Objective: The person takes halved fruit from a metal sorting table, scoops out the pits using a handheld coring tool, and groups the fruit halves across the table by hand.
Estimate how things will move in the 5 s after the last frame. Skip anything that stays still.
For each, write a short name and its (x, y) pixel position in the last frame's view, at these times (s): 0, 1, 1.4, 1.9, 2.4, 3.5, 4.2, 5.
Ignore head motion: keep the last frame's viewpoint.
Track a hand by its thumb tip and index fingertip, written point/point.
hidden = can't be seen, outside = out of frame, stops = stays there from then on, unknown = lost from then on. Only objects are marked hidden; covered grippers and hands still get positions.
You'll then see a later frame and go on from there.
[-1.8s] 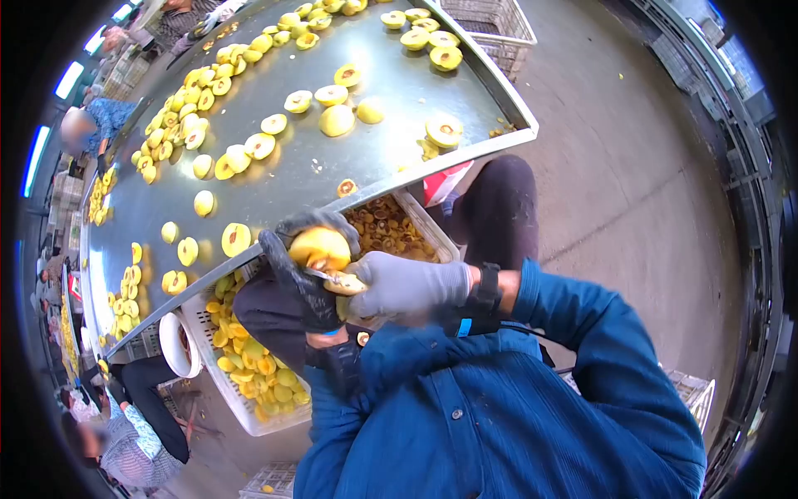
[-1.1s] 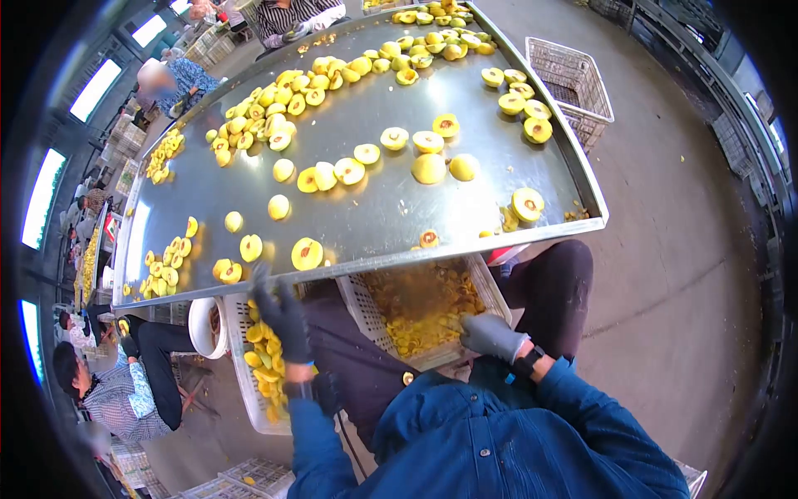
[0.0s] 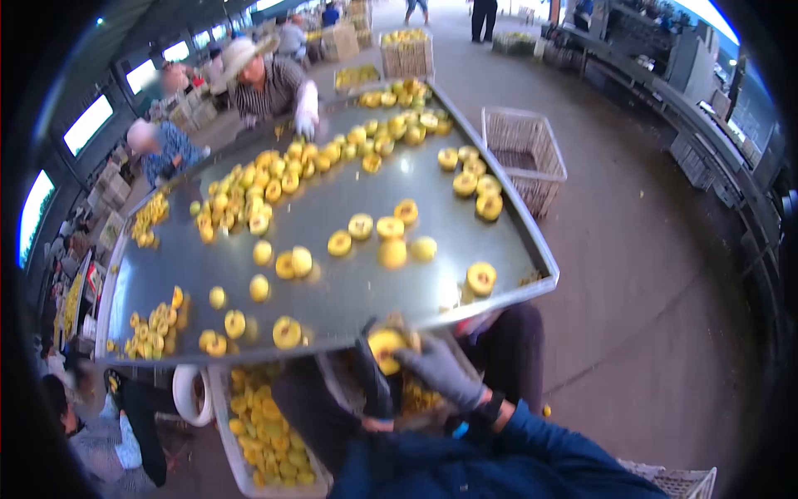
wooden-handled coring tool: (410, 339) (384, 392) (384, 395) (395, 415) (411, 395) (433, 363) (385, 381) (388, 400)
yellow peach half: (387, 349) (373, 376) (379, 378) (386, 395) (340, 364) hidden hidden hidden
yellow peach half: (339, 243) (339, 243) (339, 243) (339, 243) (339, 243) (354, 255) (363, 374) (370, 385)
left hand: (362, 348)/(365, 326) (337, 372)/(365, 348) (343, 376)/(374, 350) (352, 390)/(384, 374) (337, 366)/(331, 343) (359, 256)/(348, 241) (351, 363)/(347, 335) (337, 371)/(364, 347)
right hand: (399, 350)/(398, 330) (398, 406)/(402, 392) (387, 411)/(389, 397) (396, 433)/(398, 429) (418, 409)/(417, 402) (431, 374)/(436, 364) (393, 391)/(403, 386) (390, 423)/(392, 409)

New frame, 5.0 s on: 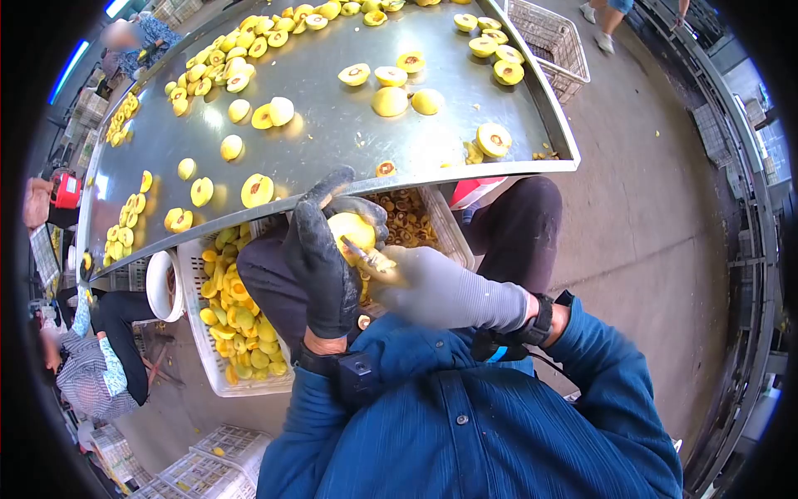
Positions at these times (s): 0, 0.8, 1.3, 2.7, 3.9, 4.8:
wooden-handled coring tool: (374, 262) (405, 258) (431, 255) (373, 228) (379, 273) (419, 259)
yellow peach half: (350, 236) (290, 237) hidden hidden hidden hidden
yellow peach half: (390, 101) (390, 101) (390, 101) (355, 209) (368, 232) (275, 243)
left hand: (304, 207)/(347, 180) (262, 219)/(291, 194) (312, 153)/(302, 136) (312, 195)/(344, 176) (327, 208)/(367, 200) (229, 248)/(262, 216)
right hand: (374, 296)/(377, 276) (405, 282)/(414, 269) (433, 264)/(443, 259) (389, 258)/(386, 233) (385, 295)/(386, 281) (427, 267)/(430, 262)

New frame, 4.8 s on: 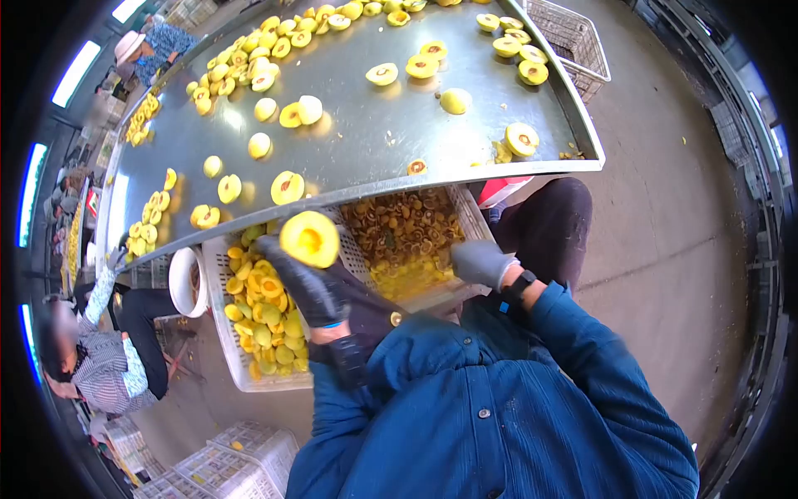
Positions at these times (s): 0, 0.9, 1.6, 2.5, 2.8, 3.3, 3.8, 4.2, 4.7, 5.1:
wooden-handled coring tool: (449, 257) (492, 218) (416, 219) (430, 241) (418, 262) (430, 253) (463, 257) (460, 254) (455, 244) (463, 163)
yellow peach half: (455, 101) (462, 96) (398, 207) (408, 222) (409, 233) (382, 218) hidden hidden hidden hidden
yellow peach half: (309, 110) (309, 110) (309, 110) (309, 110) (309, 110) (309, 110) (309, 110) (337, 97) (354, 105) (427, 170)
left hand: (264, 243)/(297, 213) (469, 102)/(464, 82) (361, 181)/(403, 176) (357, 192)/(409, 180) (375, 201)/(406, 200) (335, 197)/(373, 182) (269, 162)/(254, 146) (349, 111)/(350, 96) (353, 104)/(344, 84) (439, 182)/(409, 141)
right hand: (458, 265)/(460, 260) (485, 226)/(489, 208) (428, 237)/(435, 229) (421, 272)/(415, 281) (416, 290)/(423, 271) (443, 274)/(443, 276) (464, 269)/(474, 263) (462, 266)/(471, 261) (459, 254)/(464, 248) (444, 176)/(438, 170)

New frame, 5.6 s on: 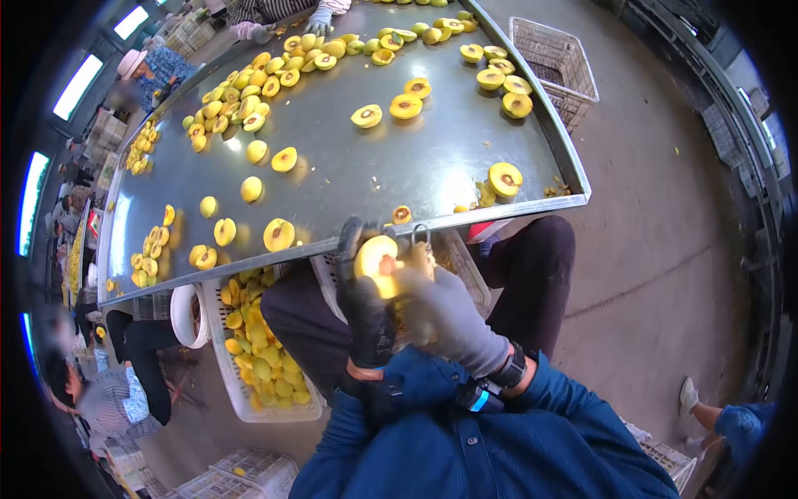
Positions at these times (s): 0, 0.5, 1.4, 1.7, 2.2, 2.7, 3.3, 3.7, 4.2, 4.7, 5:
wooden-handled coring tool: (423, 256) (379, 297) (399, 310) (393, 314) (382, 331) (391, 338) (418, 307) (439, 299) (441, 295) (467, 215) (420, 259)
yellow peach half: (379, 266) (354, 290) (381, 300) (373, 296) (374, 308) (389, 320) (339, 270) (245, 302) hidden hidden hidden
yellow peach half: (367, 116) (367, 116) (367, 116) (367, 116) (367, 116) (367, 116) (367, 116) (367, 116) (370, 114) (399, 210) (375, 272)
left hand: (369, 269)/(356, 226) (321, 276)/(345, 249) (343, 245)/(397, 265) (343, 285)/(369, 267) (327, 299)/(377, 284) (342, 306)/(402, 302) (301, 269)/(335, 243) (228, 295)/(223, 283) (370, 117)/(356, 99) (406, 209)/(390, 173) (348, 264)/(355, 234)
right hand: (400, 279)/(402, 279) (385, 325)/(398, 301) (411, 331)/(410, 313) (391, 337)/(397, 322) (394, 352)/(388, 343) (395, 363)/(397, 359) (426, 315)/(423, 312) (447, 309)/(452, 305) (446, 306)/(452, 301) (449, 229)/(455, 217) (406, 281)/(407, 275)

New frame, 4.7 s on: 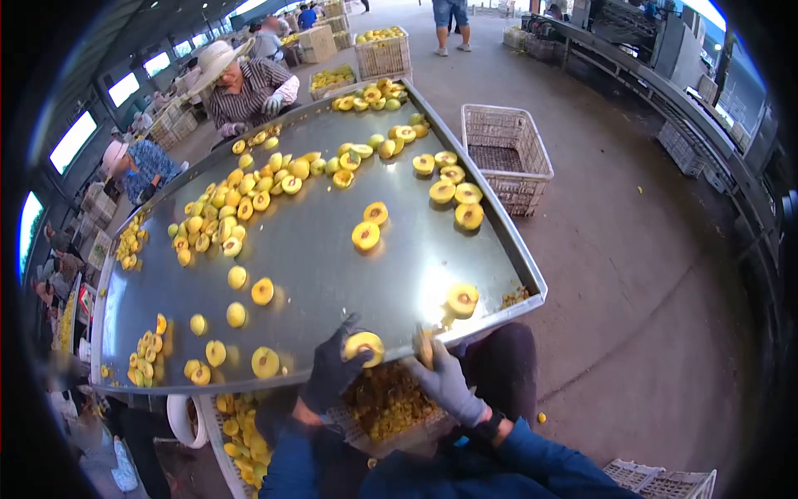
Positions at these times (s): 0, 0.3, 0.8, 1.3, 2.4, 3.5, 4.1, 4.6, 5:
wooden-handled coring tool: (424, 347) (385, 392) (365, 431) (367, 428) (371, 423) (366, 435) (371, 438) (373, 452) (419, 420)
yellow peach half: (364, 349) (345, 412) (342, 439) (351, 439) (331, 431) (350, 450) (357, 454) (374, 450) (371, 437)
left hand: (370, 348)/(353, 316) (323, 403)/(328, 374) (303, 423)/(327, 387) (319, 420)/(338, 390) (327, 421)/(324, 400) (357, 429)/(353, 417) (365, 439)/(353, 413) (336, 432)/(361, 408) (383, 431)/(370, 403)
right hand: (408, 362)/(414, 349) (374, 412)/(376, 405) (387, 440)/(386, 430) (391, 439)/(390, 427) (383, 439)/(384, 425) (381, 447)/(381, 428) (388, 449)/(387, 433) (379, 470)/(374, 464) (398, 435)/(405, 415)

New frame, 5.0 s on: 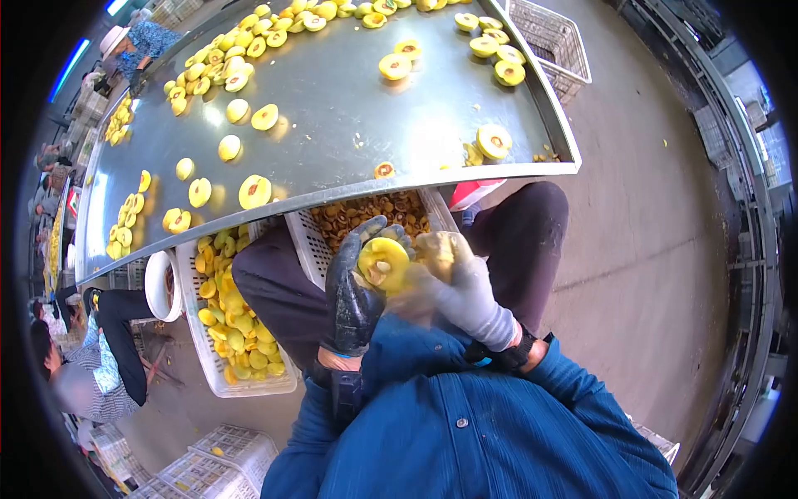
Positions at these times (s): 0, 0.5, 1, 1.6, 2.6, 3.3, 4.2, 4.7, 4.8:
wooden-handled coring tool: (441, 253) (393, 260) (372, 262) (377, 264) (396, 267) (424, 275) (425, 261) (476, 193) (460, 192)
yellow peach half: (383, 263) (351, 261) (350, 248) (363, 241) (312, 238) hidden hidden hidden hidden
yellow peach half: (254, 192) (254, 192) (254, 192) (254, 192) (254, 192) (268, 184) (529, 97) stops
yellow peach half: (394, 66) (394, 66) (394, 66) (394, 66) (394, 66) (394, 66) (397, 65) (407, 150) (424, 189)
left hand: (398, 259)/(384, 223) (306, 253)/(332, 212) (297, 234)/(332, 197) (314, 224)/(345, 192) (265, 237)/(298, 201) (276, 181)/(263, 168) (396, 71)/(389, 54) (407, 152)/(391, 128) (419, 189)/(403, 153)
right hand: (413, 270)/(424, 246) (385, 280)/(398, 258) (378, 289)/(391, 270) (381, 292)/(389, 268) (405, 282)/(406, 271) (421, 286)/(426, 276) (427, 273)/(433, 267) (457, 202)/(468, 186) (444, 201)/(452, 184)

